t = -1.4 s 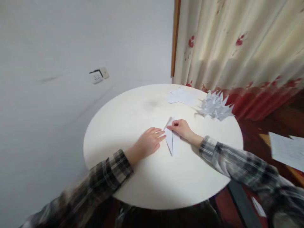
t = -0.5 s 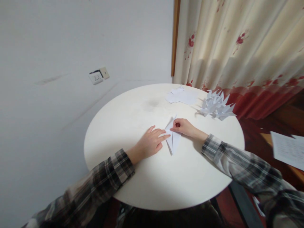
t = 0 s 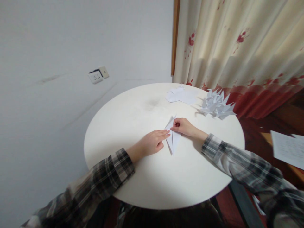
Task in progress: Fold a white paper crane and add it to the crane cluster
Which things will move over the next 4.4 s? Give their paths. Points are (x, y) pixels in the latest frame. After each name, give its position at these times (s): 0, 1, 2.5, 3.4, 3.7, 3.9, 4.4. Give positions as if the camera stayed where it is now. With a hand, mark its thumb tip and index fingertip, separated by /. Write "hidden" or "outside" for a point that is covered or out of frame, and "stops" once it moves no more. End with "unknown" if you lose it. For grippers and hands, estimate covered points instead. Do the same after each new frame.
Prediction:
partly folded white origami paper: (173, 136) (174, 140) (173, 140) (175, 141) (170, 143) (167, 146) (168, 145)
left hand: (161, 142)/(171, 136) (165, 145)/(173, 139) (166, 143)/(173, 135) (167, 144)/(174, 136) (166, 144)/(171, 144) stops
right hand: (172, 129)/(174, 130) (168, 127)/(172, 130) (169, 125)/(172, 124) (169, 121)/(171, 124) (173, 117)/(174, 116) (176, 125)/(174, 124) (176, 128)/(173, 127)

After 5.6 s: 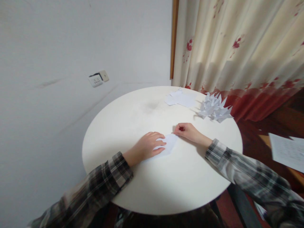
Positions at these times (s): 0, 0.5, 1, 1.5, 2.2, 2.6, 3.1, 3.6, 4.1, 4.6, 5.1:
partly folded white origami paper: (166, 144) (165, 142) (164, 143) (164, 142) (164, 143) (164, 143) (164, 143) (163, 139) (164, 148) (164, 141) (165, 138)
left hand: (164, 149)/(165, 146) (160, 143)/(164, 143) (159, 144)/(164, 144) (159, 146)/(166, 145) (159, 146)/(166, 146) (159, 146)/(166, 143) (158, 144)/(167, 140) (164, 146)/(169, 140) (164, 145)/(170, 148) (162, 143)/(168, 147) (158, 145)/(167, 145)
right hand: (174, 133)/(176, 134) (178, 144)/(170, 141) (178, 148)/(172, 147) (177, 148)/(174, 146) (177, 149)/(175, 148) (177, 148)/(175, 148) (177, 147)/(174, 147) (175, 148)/(172, 148) (177, 145)/(169, 145) (174, 145)/(168, 141) (173, 146)/(168, 141)

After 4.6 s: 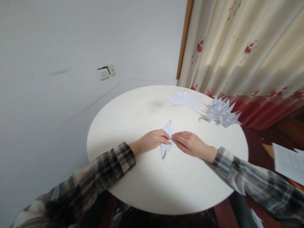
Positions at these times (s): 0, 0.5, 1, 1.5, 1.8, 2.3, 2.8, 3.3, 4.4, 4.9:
partly folded white origami paper: (168, 139) (169, 136) (168, 136) (169, 136) (169, 136) (169, 136) (168, 134) stops
left hand: (165, 141)/(171, 145) (162, 143)/(170, 144) (163, 144)/(171, 141) (165, 145)/(170, 139) (165, 145)/(170, 139) (165, 146)/(171, 144) (162, 149)/(171, 152) (161, 152)/(171, 154) (165, 158)/(168, 150) (165, 154)/(169, 151)

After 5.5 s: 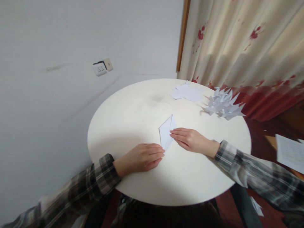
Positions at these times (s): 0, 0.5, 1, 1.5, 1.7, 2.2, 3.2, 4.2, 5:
partly folded white origami paper: (167, 132) (167, 132) (167, 132) (169, 132) (168, 130) (169, 131) (168, 132) (169, 132) (170, 149)
left hand: (160, 159)/(166, 157) (160, 161)/(165, 160) (161, 160)/(169, 151) (167, 159)/(172, 144) (174, 150)/(176, 141) (165, 147)/(172, 144) (154, 155)/(163, 151) (156, 154)/(163, 151) (167, 141)/(165, 127)
right hand: (177, 142)/(170, 137) (177, 142)/(170, 137) (178, 141)/(170, 136) (183, 139)/(172, 137) (181, 138)/(171, 136) (182, 136)/(173, 136) (182, 142)/(174, 137) (181, 144)/(176, 136) (184, 157)/(171, 151)

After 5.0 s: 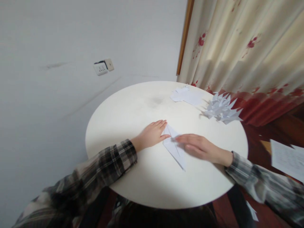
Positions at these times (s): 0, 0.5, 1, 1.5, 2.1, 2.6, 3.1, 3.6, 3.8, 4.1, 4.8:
partly folded white origami paper: (173, 143) (173, 143) (174, 142) (175, 143) (170, 139) (168, 131) (170, 130) (170, 129) (170, 130) stops
left hand: (170, 136)/(168, 123) (172, 149)/(174, 129) (171, 147)/(177, 134) (172, 147)/(178, 136) (164, 135)/(171, 141) (168, 142)/(171, 137) (168, 136)/(169, 138) (172, 136)/(170, 136) (171, 134)/(170, 137) (170, 133)/(168, 135) (167, 131)/(165, 132)
right hand: (186, 149)/(175, 143) (183, 146)/(174, 140) (184, 134)/(175, 129) (177, 127)/(170, 122) (179, 128)/(173, 125) (177, 139)/(176, 135) (174, 139)/(172, 136) (173, 134)/(173, 137) (173, 136)/(174, 138) (172, 134)/(174, 135) (172, 131)/(176, 133)

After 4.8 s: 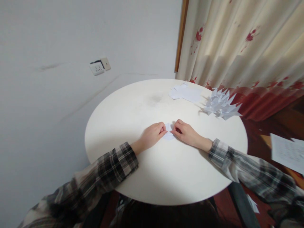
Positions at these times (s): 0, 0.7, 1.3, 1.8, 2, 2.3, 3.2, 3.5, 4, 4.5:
left hand: (166, 132)/(164, 132) (165, 131)/(167, 132) (166, 134)/(169, 134) (169, 134)/(170, 133) (169, 133)/(170, 133) (166, 132)/(170, 135) (166, 132)/(168, 124) (166, 132)/(170, 125) (164, 132)/(167, 125) (163, 132)/(159, 119)
right hand: (172, 132)/(175, 133) (172, 132)/(175, 133) (171, 130)/(174, 131) (175, 135)/(172, 131) (177, 136)/(171, 131) (176, 139)/(169, 133) (174, 137)/(169, 135) stops

